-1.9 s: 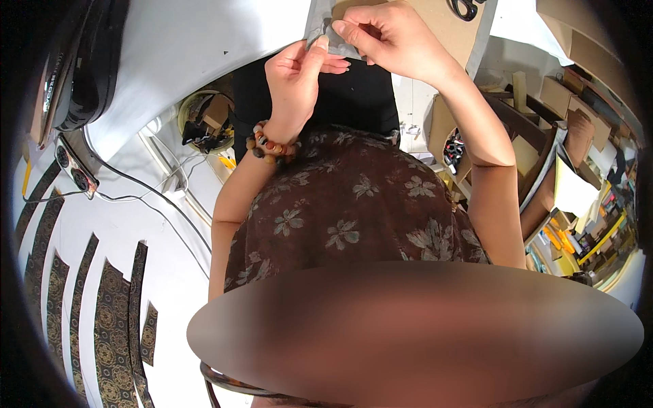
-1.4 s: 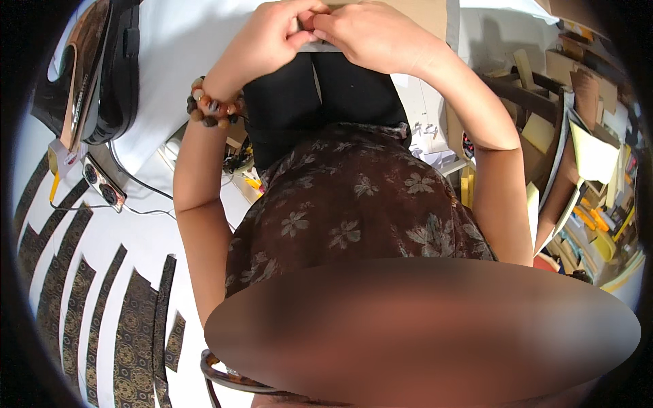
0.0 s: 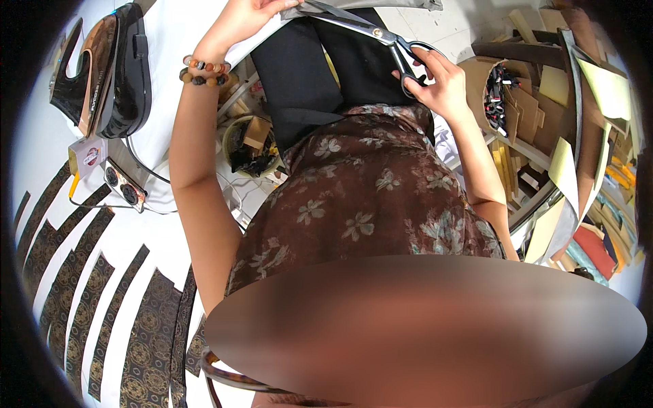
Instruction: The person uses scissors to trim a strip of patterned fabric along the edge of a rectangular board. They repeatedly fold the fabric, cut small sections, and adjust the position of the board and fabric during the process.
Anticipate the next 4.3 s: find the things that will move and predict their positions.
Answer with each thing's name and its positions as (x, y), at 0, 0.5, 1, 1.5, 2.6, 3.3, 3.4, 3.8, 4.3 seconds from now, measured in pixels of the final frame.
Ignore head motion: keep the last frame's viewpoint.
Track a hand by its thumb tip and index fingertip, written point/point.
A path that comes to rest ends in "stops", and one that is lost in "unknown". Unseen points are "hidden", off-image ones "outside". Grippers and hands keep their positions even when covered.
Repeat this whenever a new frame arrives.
black-handled tailor's scissors: (386, 37) (371, 33) (385, 40) (379, 44) (372, 26) (371, 26) (370, 26) (371, 34) (362, 33)
left hand: (295, 4)/(297, 3) (293, 3)/(296, 2) (292, 6)/(293, 2) (287, 9)/(287, 5) (283, 8)/(285, 5) (284, 6)/(289, 5) (284, 6)/(289, 5) (288, 4)/(292, 2) (290, 3)/(294, 1)
right hand: (403, 73)/(412, 50) (393, 71)/(399, 42) (407, 79)/(414, 53) (396, 85)/(404, 57) (402, 62)/(400, 34) (406, 58)/(399, 32) (402, 62)/(398, 37) (398, 71)/(399, 47) (388, 74)/(390, 46)

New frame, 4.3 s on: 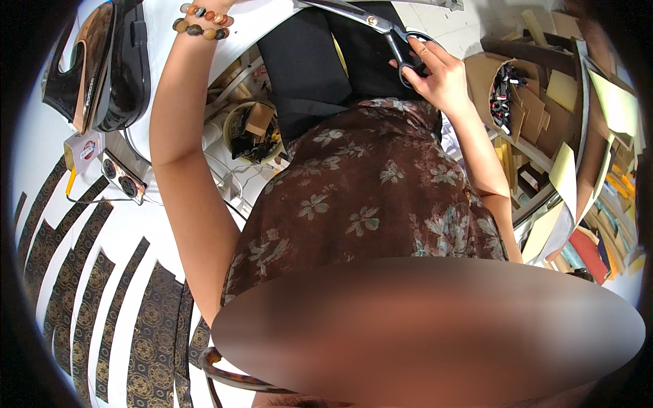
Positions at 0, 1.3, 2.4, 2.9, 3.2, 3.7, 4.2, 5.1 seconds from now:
black-handled tailor's scissors: (381, 23) outside outside outside outside outside outside outside
left hand: outside (264, 145)/(258, 152) (316, 27)/(330, 28) (307, 24)/(327, 28) (320, 22)/(325, 22) (326, 32)/(330, 32) (300, 42)/(298, 37) (311, 37)/(316, 24)
right hand: (403, 65)/(408, 38) outside outside outside outside outside outside (334, 27)/(347, 21)

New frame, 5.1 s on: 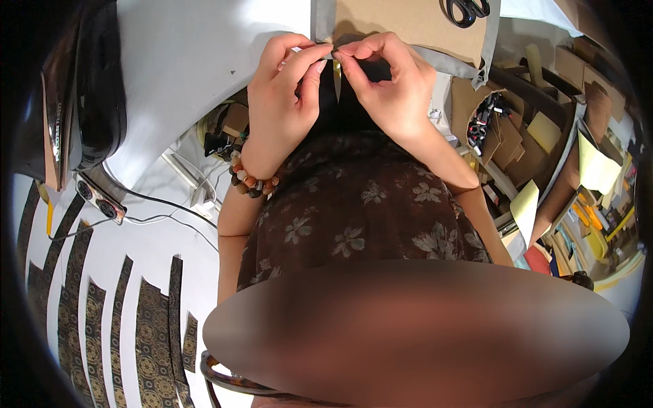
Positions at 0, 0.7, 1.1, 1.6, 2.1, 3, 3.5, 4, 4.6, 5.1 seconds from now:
black-handled tailor's scissors: (465, 9) (465, 9) (465, 9) (465, 9) (465, 9) (465, 9) (465, 9) (465, 9) (465, 9) outside
brown board with grey fabric edging: (406, 20) (409, 28) (409, 28) (409, 28) (410, 29) (408, 29) (404, 24) (414, 17) (382, 17) (369, 20)
left hand: (317, 62)/(325, 49) (331, 42)/(315, 31) (328, 41)/(313, 32) (329, 40)/(314, 32) (329, 39)/(314, 33) (327, 38)/(313, 32) (321, 38)/(312, 37) (328, 72)/(322, 71) (302, 64)/(293, 61) (281, 67)/(284, 62)
right hand: (342, 54)/(359, 52) (352, 57)/(363, 54) (349, 55)/(357, 52) (348, 59)/(356, 56) (342, 59)/(357, 54) (332, 64)/(359, 58) (336, 68)/(366, 69) (355, 38)/(348, 30) (343, 24)/(340, 12) (435, 2)/outside

